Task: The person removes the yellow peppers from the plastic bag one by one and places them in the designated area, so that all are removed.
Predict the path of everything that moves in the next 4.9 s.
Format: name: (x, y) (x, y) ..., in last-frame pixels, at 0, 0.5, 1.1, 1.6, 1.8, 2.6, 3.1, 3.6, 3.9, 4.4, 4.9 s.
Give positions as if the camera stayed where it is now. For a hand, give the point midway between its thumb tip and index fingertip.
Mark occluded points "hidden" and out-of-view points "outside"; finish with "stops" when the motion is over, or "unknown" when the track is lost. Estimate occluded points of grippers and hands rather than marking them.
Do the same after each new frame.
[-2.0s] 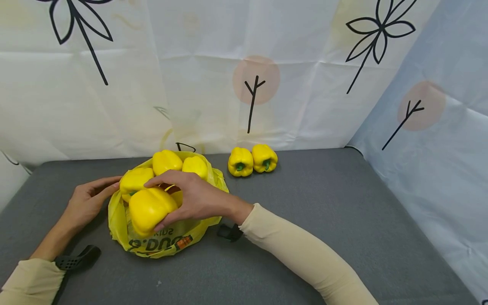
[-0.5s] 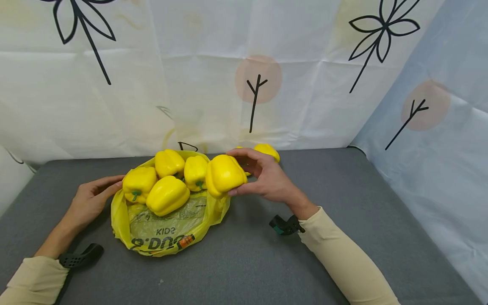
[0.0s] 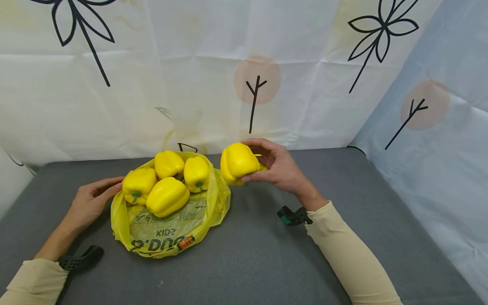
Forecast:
yellow bell pepper: (239, 163) (260, 148) (281, 142) (294, 139) (297, 140) (296, 151) (294, 156) stops
right hand: (240, 161) (262, 145) (283, 138) (297, 136) (299, 137) (298, 147) (296, 152) (294, 153) stops

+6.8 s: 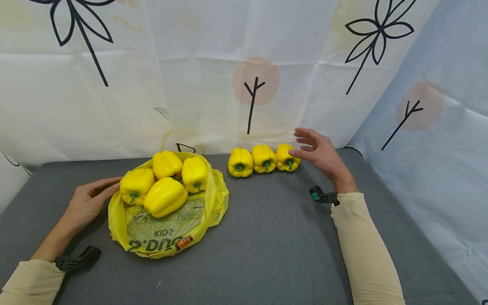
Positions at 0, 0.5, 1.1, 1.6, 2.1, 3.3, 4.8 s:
right hand: (293, 141) (281, 141) (260, 150) (242, 162) (232, 170) (217, 166) (193, 165)

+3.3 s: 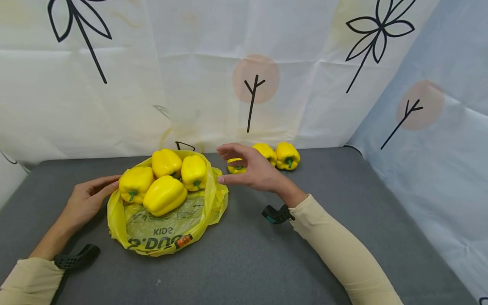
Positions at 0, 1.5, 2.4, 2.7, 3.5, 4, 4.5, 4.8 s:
yellow bell pepper: (194, 172) (194, 172) (194, 173) (194, 173) (195, 164) (198, 167) (210, 168) (220, 168)
right hand: (217, 165) (193, 164) (190, 169) (190, 170) (191, 161) (195, 163) (207, 165) (218, 164)

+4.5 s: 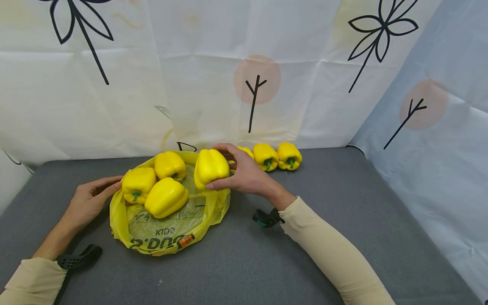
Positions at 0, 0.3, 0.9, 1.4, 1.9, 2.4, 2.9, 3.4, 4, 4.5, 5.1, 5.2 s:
yellow bell pepper: (211, 169) (221, 169) (237, 167) (248, 163) (264, 152) (275, 146) (291, 138) (302, 136) (314, 138) (319, 141) (319, 148) (319, 150)
right hand: (209, 165) (219, 165) (235, 163) (247, 160) (262, 150) (275, 141) (291, 134) (304, 131) (315, 133) (320, 136) (322, 142) (321, 143)

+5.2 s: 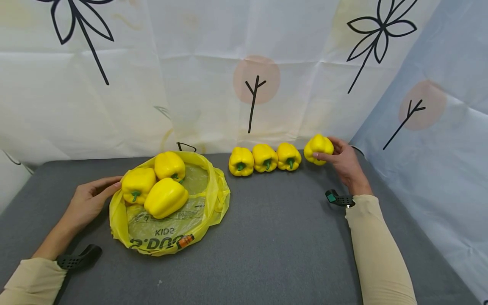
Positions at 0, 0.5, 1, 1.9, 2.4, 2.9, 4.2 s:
yellow bell pepper: (319, 150) (315, 156) stops
right hand: (321, 143) (316, 151) (313, 153) (312, 152) (312, 153) (313, 152) (325, 135)

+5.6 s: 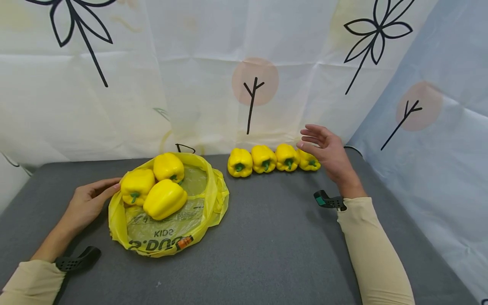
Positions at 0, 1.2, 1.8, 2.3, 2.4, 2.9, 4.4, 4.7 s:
right hand: (301, 135) (255, 140) (232, 142) (215, 147) (211, 147) (193, 157) (166, 191) (163, 194)

